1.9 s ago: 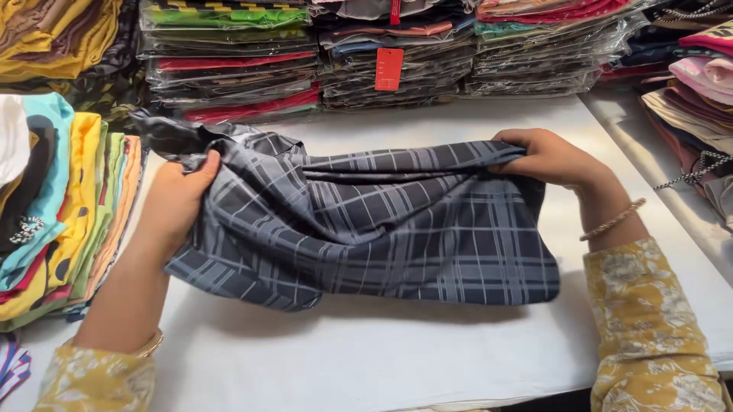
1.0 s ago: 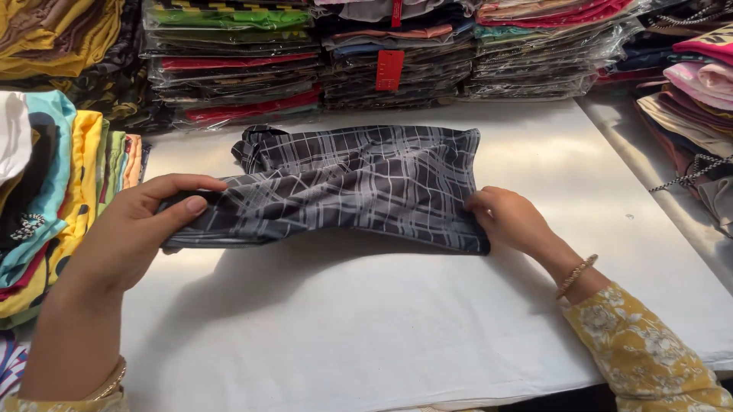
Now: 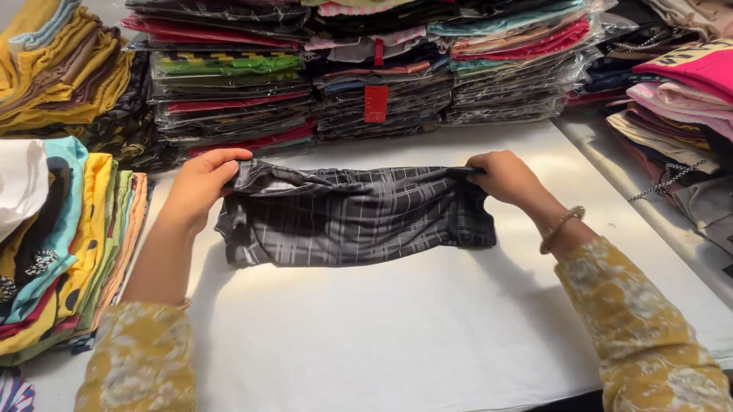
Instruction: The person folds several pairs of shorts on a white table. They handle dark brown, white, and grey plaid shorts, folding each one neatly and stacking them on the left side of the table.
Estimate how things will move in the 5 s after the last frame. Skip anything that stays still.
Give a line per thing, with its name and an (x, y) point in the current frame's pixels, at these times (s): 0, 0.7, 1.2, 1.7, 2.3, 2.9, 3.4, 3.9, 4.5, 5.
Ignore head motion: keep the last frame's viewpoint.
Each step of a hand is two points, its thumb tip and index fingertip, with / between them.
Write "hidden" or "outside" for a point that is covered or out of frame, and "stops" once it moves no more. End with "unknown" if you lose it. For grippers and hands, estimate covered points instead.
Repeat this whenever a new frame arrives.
dark grey plaid garment: (357, 214) (350, 196) (351, 245) (352, 210) (345, 212) (343, 219) (351, 227) (352, 232) (363, 236) (355, 236)
left hand: (230, 164)/(243, 153) (168, 224)/(178, 212) (191, 356)/(220, 335) (208, 241)/(215, 243) (216, 268)/(228, 261) (292, 264)/(280, 239) (290, 256)/(284, 233) (267, 210)/(254, 202) (247, 184)/(253, 174) (212, 201)/(225, 190)
right hand: (476, 170)/(471, 164) (524, 199)/(511, 187) (515, 301)/(501, 291) (487, 222)/(485, 225) (488, 247)/(478, 236) (460, 239)/(453, 217) (473, 223)/(476, 195) (427, 178)/(435, 156) (451, 170)/(452, 161) (487, 186)/(474, 177)

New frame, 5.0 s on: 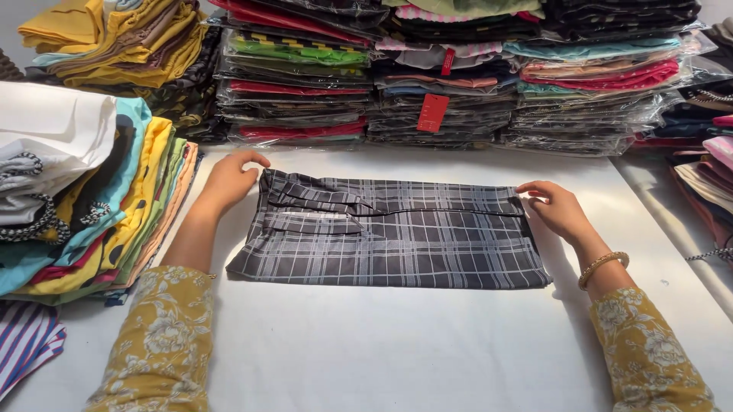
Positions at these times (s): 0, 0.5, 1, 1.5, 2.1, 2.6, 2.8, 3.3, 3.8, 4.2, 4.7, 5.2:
dark grey plaid garment: (389, 232) (396, 230) (387, 231) (383, 231) (379, 224) (380, 224) (390, 229) (384, 229) (386, 232) (374, 231) (362, 237) (331, 241)
left hand: (252, 174)/(265, 166) (288, 202)/(282, 191) (270, 186)/(271, 173) (299, 194)/(298, 170) (416, 256)/(420, 229) (413, 284)/(423, 253) (287, 209)/(294, 199) (268, 231)/(256, 229) (396, 287)/(403, 263) (539, 296)/(546, 283) (491, 267)/(502, 255) (328, 263)/(327, 262)
right hand: (532, 202)/(519, 191) (501, 203)/(495, 195) (494, 205)/(491, 198) (480, 204)/(481, 186) (502, 194)/(510, 180) (495, 209)/(492, 195) (496, 210)/(494, 197) (499, 213)/(496, 198) (525, 192)/(524, 179) (499, 200)/(507, 198) (489, 186)/(499, 169) (349, 184)/(335, 180)

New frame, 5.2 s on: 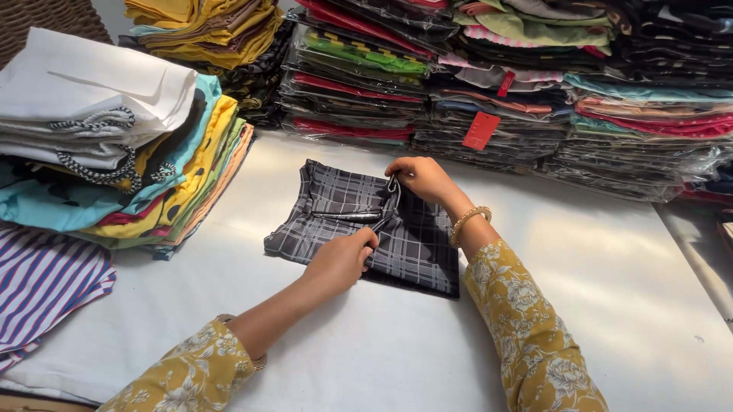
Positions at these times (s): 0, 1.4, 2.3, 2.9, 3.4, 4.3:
dark grey plaid garment: (378, 229) (448, 181) (452, 227) (444, 221) (442, 241) (444, 228)
left hand: (373, 249)/(371, 248) (354, 154)/(347, 138) (388, 265)/(404, 259) (424, 290)/(434, 259) (439, 208)/(435, 183) (388, 225)/(388, 205)
right hand: (399, 180)/(386, 174) (526, 138)/(522, 120) (508, 293)/(497, 281) (489, 304)/(476, 261) (460, 214)/(468, 192) (504, 262)/(488, 241)

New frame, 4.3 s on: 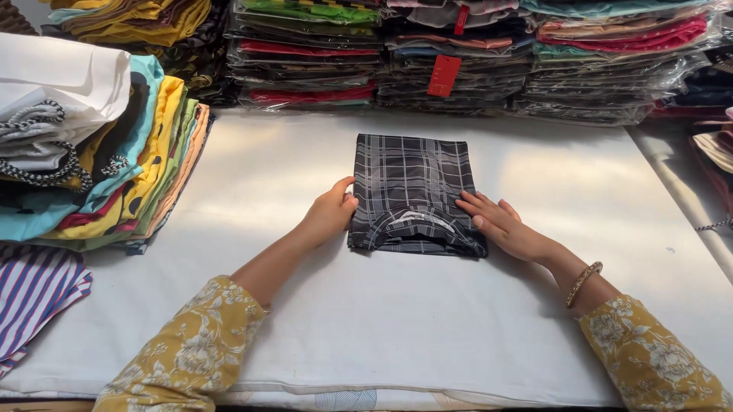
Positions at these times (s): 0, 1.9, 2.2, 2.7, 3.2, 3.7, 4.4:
dark grey plaid garment: (415, 195) outside outside (70, 34) (400, 145) (423, 200) (416, 222)
bundle of folded white, black and yellow shorts: (60, 109) (60, 109) (60, 109) (60, 109) (60, 109) (60, 109) outside
right hand: (476, 220)/(460, 201) outside (66, 125)/(64, 105) (184, 18)/(180, 7) (482, 93)/(478, 84) (500, 245)/(487, 239) (429, 227)/(422, 209)

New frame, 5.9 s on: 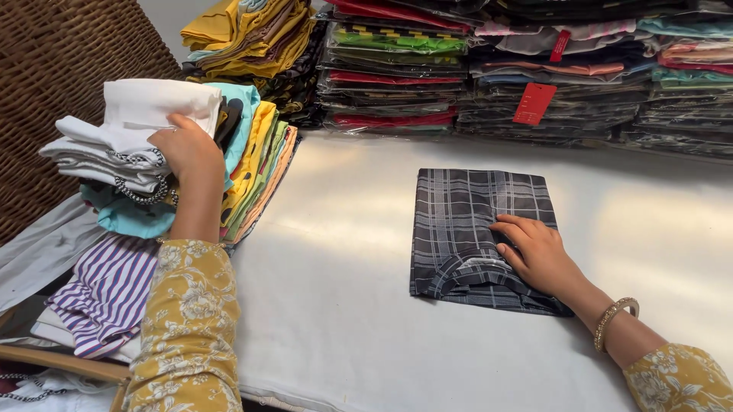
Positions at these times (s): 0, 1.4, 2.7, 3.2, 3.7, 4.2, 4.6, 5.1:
bundle of folded white, black and yellow shorts: (140, 137) hidden (219, 9) (218, 10) (219, 1) (218, 4) (213, 0) (198, 5)
right hand: (500, 248)/(494, 228) (499, 246)/(493, 228) (491, 254)/(488, 233) (487, 253)/(485, 233) stops

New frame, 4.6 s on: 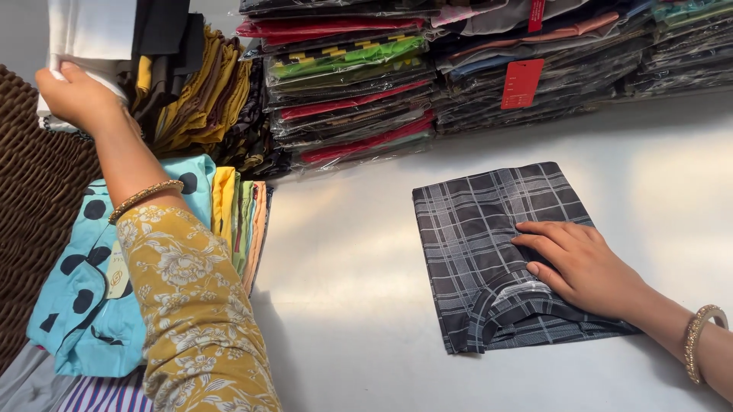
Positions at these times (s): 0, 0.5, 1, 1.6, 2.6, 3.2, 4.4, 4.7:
bundle of folded white, black and yellow shorts: (120, 55) (104, 66) (118, 73) (95, 71) (127, 74) (134, 62) (82, 69) (146, 49)
left hand: (70, 60)/(66, 59) (45, 71)/(41, 51) (117, 69)/(98, 45) (56, 74)/(46, 59) (126, 87)/(110, 53) (176, 62)/(140, 32) (68, 66)/(29, 58) (174, 49)/(153, 19)

